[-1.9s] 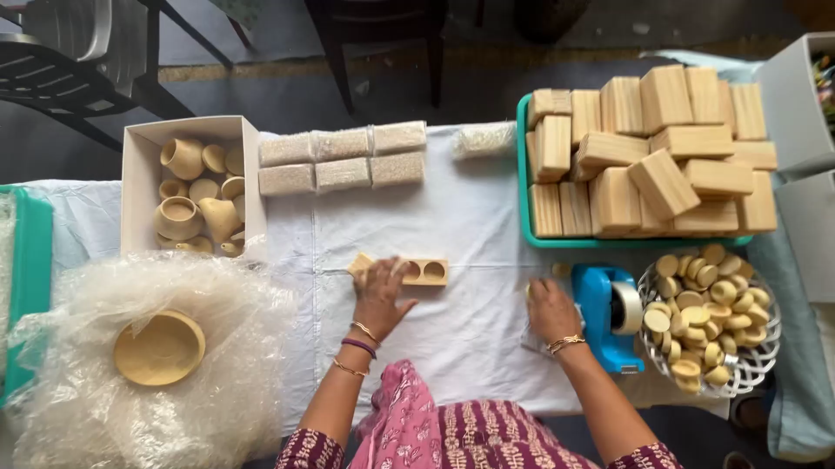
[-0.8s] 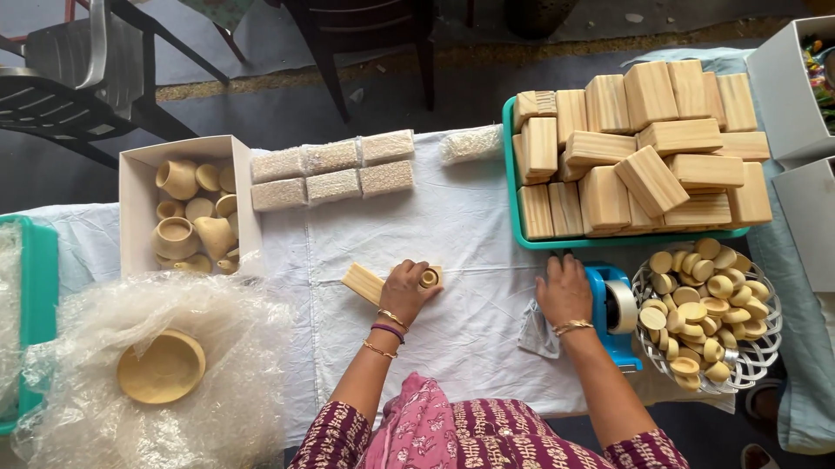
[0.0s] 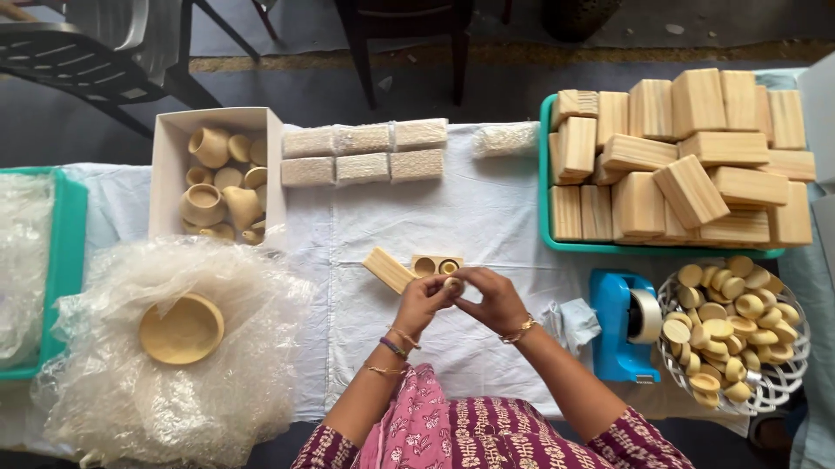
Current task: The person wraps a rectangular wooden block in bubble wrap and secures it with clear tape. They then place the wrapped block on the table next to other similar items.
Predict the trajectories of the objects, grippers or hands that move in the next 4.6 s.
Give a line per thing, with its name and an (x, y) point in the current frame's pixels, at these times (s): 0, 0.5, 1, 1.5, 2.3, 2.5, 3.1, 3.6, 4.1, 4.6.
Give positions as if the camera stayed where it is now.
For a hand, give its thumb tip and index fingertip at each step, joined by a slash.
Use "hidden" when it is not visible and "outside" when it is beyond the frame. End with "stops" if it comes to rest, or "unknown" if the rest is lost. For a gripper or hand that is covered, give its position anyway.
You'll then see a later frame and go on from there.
rectangular wooden block with two holes: (437, 266) (437, 266) (448, 269) (457, 269) (447, 270) (451, 262) (450, 265) (459, 258) (441, 268) (440, 282)
flat wooden lid: (390, 270) (382, 270) (392, 252) (455, 259) hidden hidden hidden hidden hidden hidden
small round wooden cup: (453, 284) (420, 267) (431, 263) hidden hidden hidden hidden hidden hidden hidden
crumpled pale grey cloth: (571, 323) (571, 323) (571, 323) (571, 323) (472, 261) (435, 262) (469, 244) (417, 259) (453, 254) (454, 272)
left hand: (451, 286)/(456, 278) (378, 284)/(369, 276) (412, 271)/(384, 243) (442, 276)/(449, 244) (434, 286)/(426, 259) (427, 281)/(421, 256) (435, 287)/(426, 254) (437, 276)/(431, 253) (431, 291)/(416, 259) (450, 293)/(436, 277)
right hand: (454, 301)/(455, 275) (424, 276)/(422, 263) (448, 292)/(458, 234) (463, 281)/(475, 229) (491, 285)/(477, 260) (435, 287)/(420, 269) (488, 246)/(485, 234) (433, 273)/(428, 259) (459, 268)/(464, 241) (465, 283)/(454, 272)

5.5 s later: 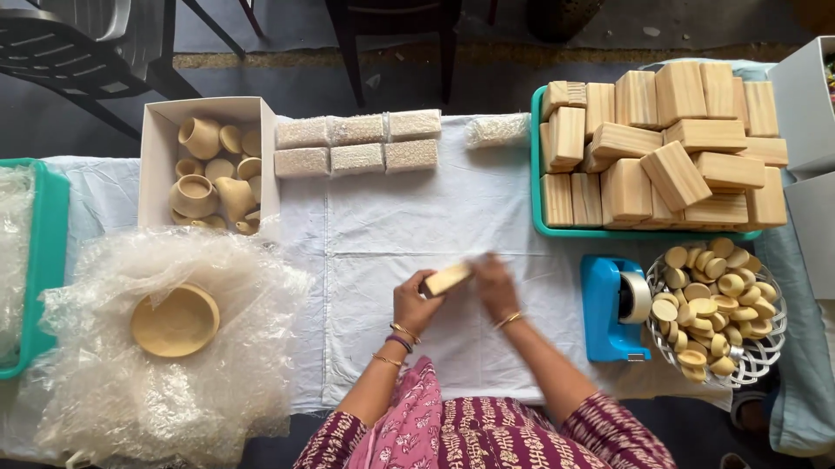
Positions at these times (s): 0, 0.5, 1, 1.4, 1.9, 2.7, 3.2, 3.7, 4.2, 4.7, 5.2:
rectangular wooden block with two holes: (447, 279) (432, 264) stops
crumpled pale grey cloth: (480, 263) (524, 269) (569, 275) stops
shallow wooden bowl: (175, 319) (175, 319) (167, 311) (112, 340) (144, 289) (172, 303) (172, 303) (178, 299) (191, 246) (153, 315) (174, 329)
clear bubble wrap sheet: hidden hidden hidden (180, 284) (211, 295) (231, 312) (397, 275) (390, 258) stops
bunch of bubble wrap sheets: (172, 341) (172, 341) (172, 341) (172, 341) (172, 341) (172, 341) (170, 335) outside (172, 333) (168, 349) (168, 349)
left hand: (447, 291)/(437, 272) (417, 268)/(392, 244) (220, 311)/(133, 300) (94, 362)/(110, 334) (191, 291)/(127, 289) (224, 293)/(215, 284) (100, 313)/(98, 314) outside (197, 310)/(124, 299) (208, 354)/(183, 346) (367, 311)/(359, 283)
right hand: (481, 273)/(471, 263) (537, 287)/(547, 259) (246, 299)/(227, 297) (215, 271)/(211, 264) (260, 316)/(259, 310) (292, 310)/(289, 308) (464, 244)/(464, 238) (209, 312)/(197, 291) (196, 231)/(185, 219) (177, 286)/(170, 282) (438, 278)/(443, 247)

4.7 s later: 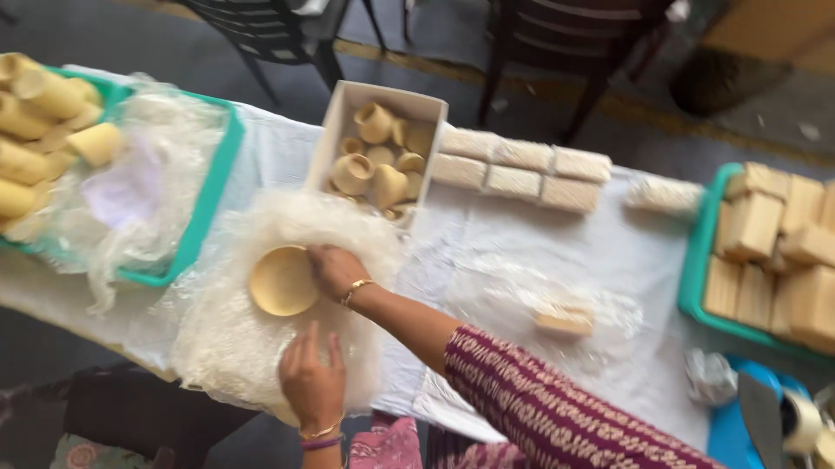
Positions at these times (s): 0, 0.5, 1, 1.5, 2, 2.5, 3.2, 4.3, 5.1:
rectangular wooden block with two holes: (564, 319) (564, 319) (564, 319) (564, 319) (571, 338) (612, 365) hidden hidden hidden
shallow wooden bowl: (286, 280) (308, 303) stops
clear bubble wrap sheet: (541, 306) (541, 306) (575, 320) (568, 301) (552, 295) (568, 301) (523, 314) (552, 298) (549, 307)
left hand: (336, 339)/(317, 324) (491, 348)/(494, 318) (534, 389)/(556, 353) (532, 332)/(539, 322) (539, 260)/(521, 240) (559, 339)/(572, 314) (491, 328)/(488, 327) (501, 335)/(502, 300) (513, 376)/(520, 313)
right hand: (319, 263)/(313, 257) (572, 339)/(586, 309) (641, 317)/(664, 304) (592, 381)/(594, 376) (559, 351)/(572, 303) (597, 385)/(616, 351) (558, 311)/(550, 265) (578, 290)/(592, 269) (568, 304)/(563, 294)

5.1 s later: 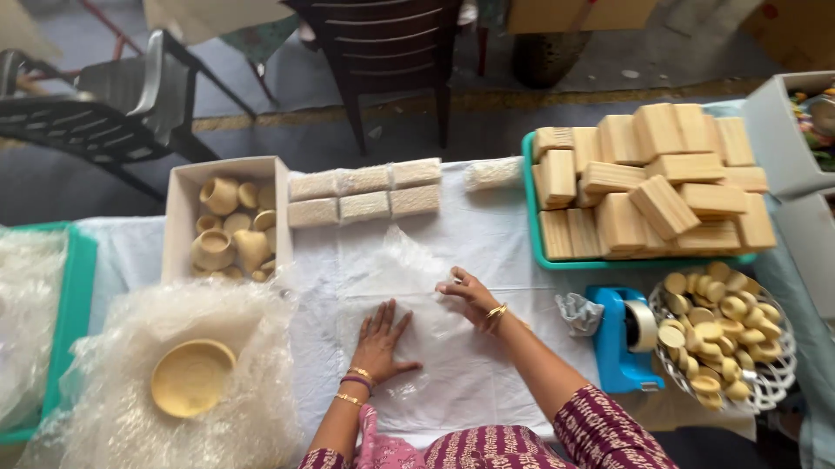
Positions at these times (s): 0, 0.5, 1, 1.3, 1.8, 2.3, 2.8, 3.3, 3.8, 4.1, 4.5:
clear bubble wrap sheet: (407, 297) (424, 320) (408, 306) (412, 294) (404, 295) (404, 295) (404, 295) (416, 294) (402, 293) (395, 297) (394, 313)
left hand: (421, 368)/(409, 309) (421, 303)/(398, 283) (443, 319)/(402, 270) (442, 317)/(405, 269) (388, 308)/(368, 274) (421, 301)/(404, 261) (448, 318)/(437, 279) (457, 331)/(425, 267) (434, 293)/(421, 270) (401, 293)/(419, 284) (402, 304)/(422, 294)
right hand: (445, 285)/(444, 277) (472, 304)/(472, 281) (439, 264)/(454, 276) (463, 259)/(471, 264) (414, 312)/(436, 256) (425, 310)/(445, 257) (464, 303)/(468, 280) (458, 251)/(467, 255) (441, 274)/(435, 277) (447, 303)/(444, 293) (425, 307)/(431, 298)

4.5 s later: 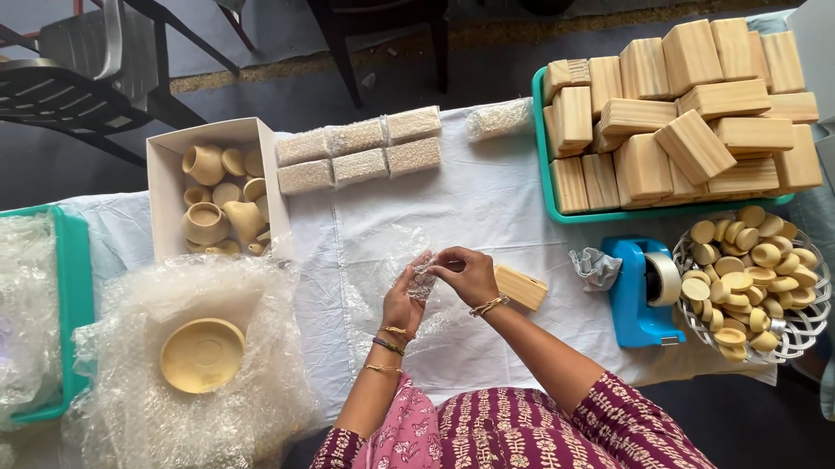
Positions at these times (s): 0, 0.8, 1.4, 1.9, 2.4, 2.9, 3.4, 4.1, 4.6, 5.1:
rectangular wooden block with two holes: (519, 287) (519, 287) (519, 287) (519, 287) (515, 294) (516, 290) (528, 288) (513, 284) (554, 288) (449, 302)
clear bubble wrap sheet: (398, 276) (400, 288) (408, 271) (402, 253) (392, 255) (392, 255) (392, 255) (394, 272) (420, 252) (431, 244)
left hand: (408, 265)/(427, 254) (439, 276)/(434, 265) (435, 249)/(436, 244) (479, 237)/(447, 212) (474, 292)/(437, 248) (488, 277)/(451, 241) (460, 258)/(458, 238) (465, 257)/(439, 229) (476, 234)/(458, 206) (422, 190)/(418, 188)
right hand: (432, 268)/(437, 258) (448, 262)/(448, 248) (555, 261)/(550, 252) (601, 336)/(599, 326) (529, 267)/(520, 289) (511, 266)/(505, 271) (581, 349)/(584, 324) (513, 308)/(527, 268) (550, 310)/(574, 277) (464, 319)/(454, 282)

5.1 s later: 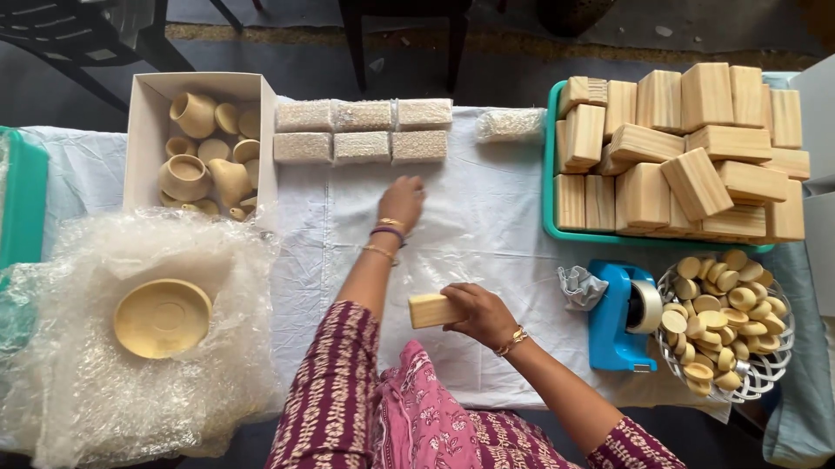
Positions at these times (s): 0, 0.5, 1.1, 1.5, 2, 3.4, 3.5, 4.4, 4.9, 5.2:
rectangular wooden block with two holes: (436, 310) (450, 263) (448, 268) (448, 268) (448, 268) (447, 313) (448, 313) (445, 313) (448, 315) (441, 317)
clear bubble wrap sheet: (424, 248) (447, 250) (447, 250) (445, 250) (448, 230) (439, 261) (441, 260) (430, 263) (436, 265) (436, 268)
left hand: (423, 192)/(419, 189) (418, 232)/(418, 210) (442, 317)/(437, 274) (433, 359)/(446, 307) (430, 255)/(427, 250) (444, 261)/(448, 231) (450, 259)/(452, 227) (429, 307)/(422, 300) stops
right hand: (448, 329)/(444, 290) (454, 283)/(456, 247) (464, 318)/(466, 274) (469, 319)/(470, 313) (476, 269)/(477, 261) (462, 328)/(442, 284) (464, 328)/(444, 286) (462, 305)/(461, 295) (478, 302)/(481, 300) (442, 337)/(436, 324)

